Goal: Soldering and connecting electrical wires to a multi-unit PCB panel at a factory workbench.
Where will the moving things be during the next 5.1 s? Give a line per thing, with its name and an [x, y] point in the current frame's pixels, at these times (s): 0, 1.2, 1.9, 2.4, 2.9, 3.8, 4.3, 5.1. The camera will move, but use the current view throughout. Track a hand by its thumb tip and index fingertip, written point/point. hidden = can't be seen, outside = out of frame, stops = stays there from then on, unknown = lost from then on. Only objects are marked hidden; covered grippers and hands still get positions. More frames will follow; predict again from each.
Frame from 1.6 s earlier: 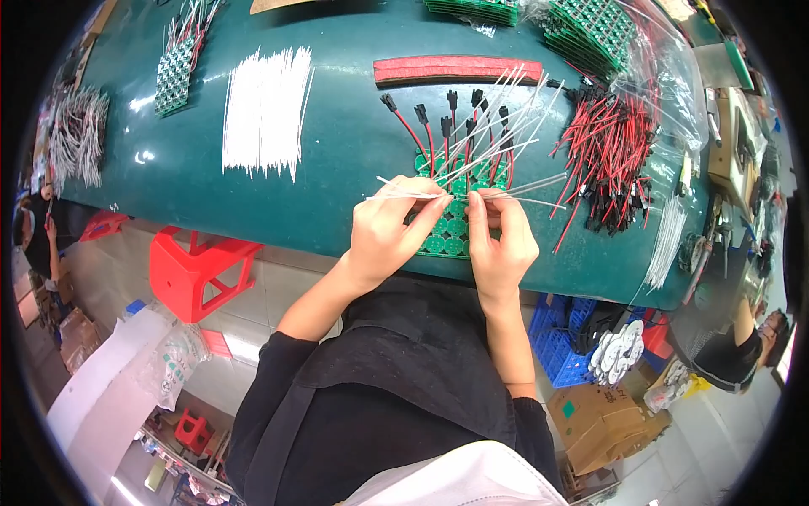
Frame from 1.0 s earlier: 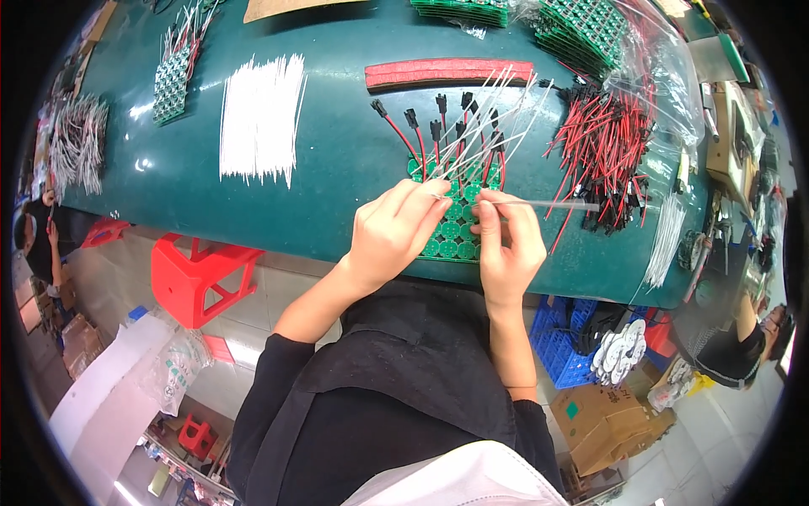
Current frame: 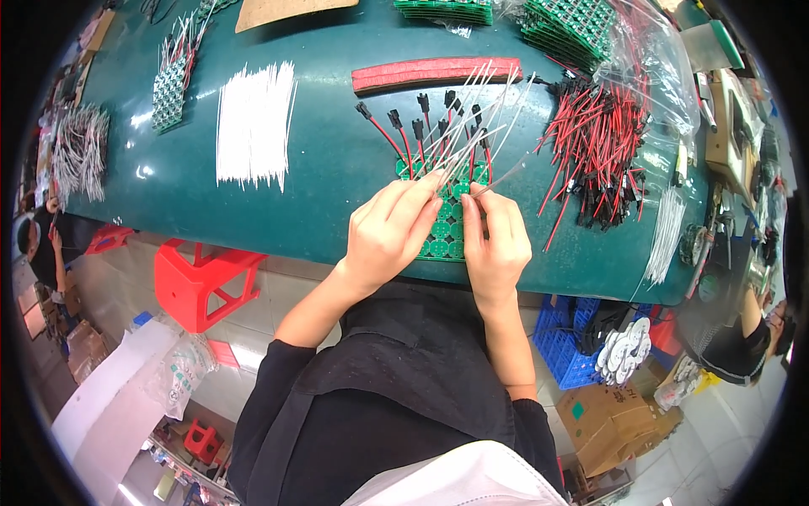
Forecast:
small bunch of white wires: [427, 183] [406, 194] [429, 181] [434, 196] [436, 195] hidden hidden hidden
small bunch of gray-white wires: [506, 175] [549, 199] [538, 188] [502, 142] [502, 142] hidden hidden hidden
red-black connector wire: hidden hidden hidden hidden hidden hidden [562, 225] [482, 229]
left hand: [429, 199]/[436, 170] [443, 204]/[440, 196] [446, 202]/[444, 180] [460, 203]/[455, 195] [464, 202]/[456, 196] [484, 198]/[478, 158] [496, 252]/[497, 238] [479, 249]/[480, 240]
right hand: [467, 200]/[479, 190] [497, 202]/[505, 192] [486, 199]/[497, 192] [481, 199]/[493, 179] [509, 205]/[516, 185] [544, 233]/[563, 236] [559, 233]/[562, 239] [495, 249]/[498, 241]

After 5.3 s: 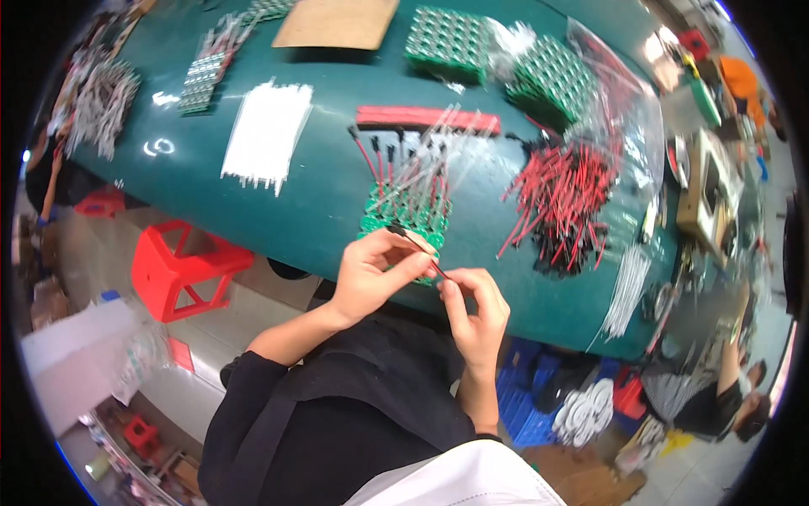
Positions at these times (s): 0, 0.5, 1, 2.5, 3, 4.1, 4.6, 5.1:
red-black connector wire: [418, 249] [402, 245] [415, 243] [445, 213] stops
red-black connector wire: [512, 235] [512, 235] [509, 240] [383, 251] [392, 243] [398, 235] [389, 243] [387, 246]
red-black connector wire: hidden hidden hidden hidden [528, 242] [509, 256] stops
left hand: [421, 260]/[425, 251] [427, 264]/[427, 250] [427, 252]/[425, 244] [415, 271]/[419, 262] [411, 249]/[412, 242] stops
right hand: [450, 279]/[450, 273] [452, 270]/[465, 261] [495, 265]/[506, 266] [501, 247]/[515, 253] [522, 260]/[512, 270] [480, 284]/[478, 269] stops

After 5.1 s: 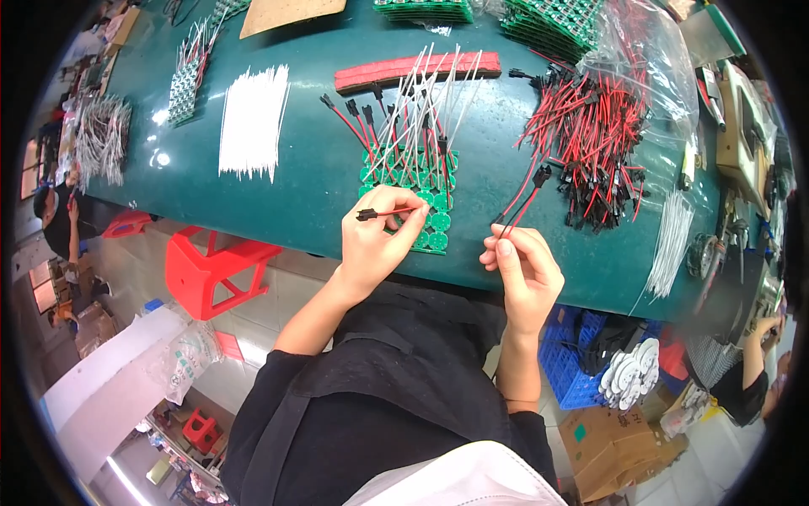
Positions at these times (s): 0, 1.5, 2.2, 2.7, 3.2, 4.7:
red-black connector wire: [387, 213] [413, 170] stops
red-black connector wire: [526, 202] [394, 231] [367, 212] [370, 213] [380, 200] [388, 163]
red-black connector wire: [518, 195] [518, 195] [525, 215] [589, 240] [561, 228] [351, 207]
left hand: [421, 208]/[415, 205] [424, 256]/[425, 242] [398, 206]/[390, 203] [400, 206]/[390, 203] [407, 205]/[394, 195] [381, 205]/[375, 199]
right hand: [498, 242]/[495, 228] [432, 261]/[438, 253] [539, 226]/[539, 218] [580, 243]/[575, 235] [557, 245]/[562, 208] [542, 167]/[532, 138]

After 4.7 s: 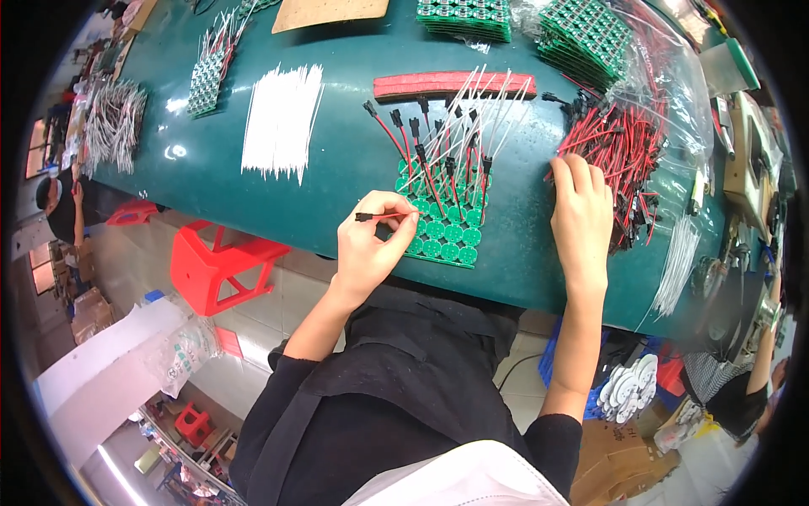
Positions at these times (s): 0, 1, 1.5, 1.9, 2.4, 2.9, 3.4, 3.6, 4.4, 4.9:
red-black connector wire: [386, 216] [396, 203] [406, 176] stops
red-black connector wire: hidden [588, 233] [459, 261] [375, 236] [372, 211] [367, 214] [373, 215] [374, 217] hidden hidden
left hand: [411, 216]/[406, 209] [423, 214]/[413, 206] [437, 285]/[440, 260] [401, 247]/[405, 240] [402, 213]/[399, 206] [399, 212]/[397, 206] [404, 213]/[402, 206] [401, 212]/[400, 206] [420, 205]/[398, 185] [278, 130]/[273, 133]
right hand: [566, 189]/[559, 160] [597, 229]/[600, 222] [502, 275]/[508, 266] [429, 258]/[436, 249] [472, 247]/[475, 240] [469, 248]/[473, 241] [467, 249]/[471, 241] [466, 250]/[471, 241] [674, 279]/[680, 278] [687, 277]/[690, 278]

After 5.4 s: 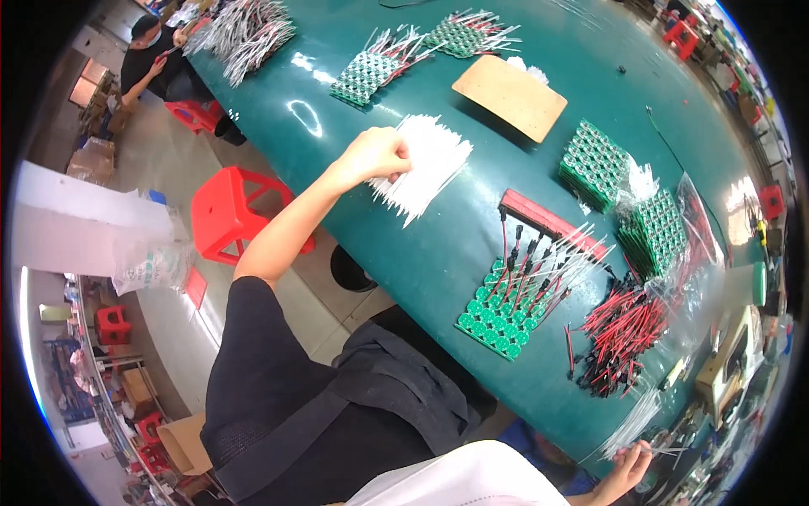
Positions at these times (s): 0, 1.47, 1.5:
small bunch of white wires: [397, 170] [459, 275] [459, 274]
small bunch of gray-white wires: [655, 450] [533, 315] [533, 315]
left hand: [408, 166]/[402, 166] [468, 293]/[471, 284] [468, 293]/[471, 284]
right hand: [639, 445]/[640, 440] [489, 307]/[496, 310] [489, 307]/[496, 310]

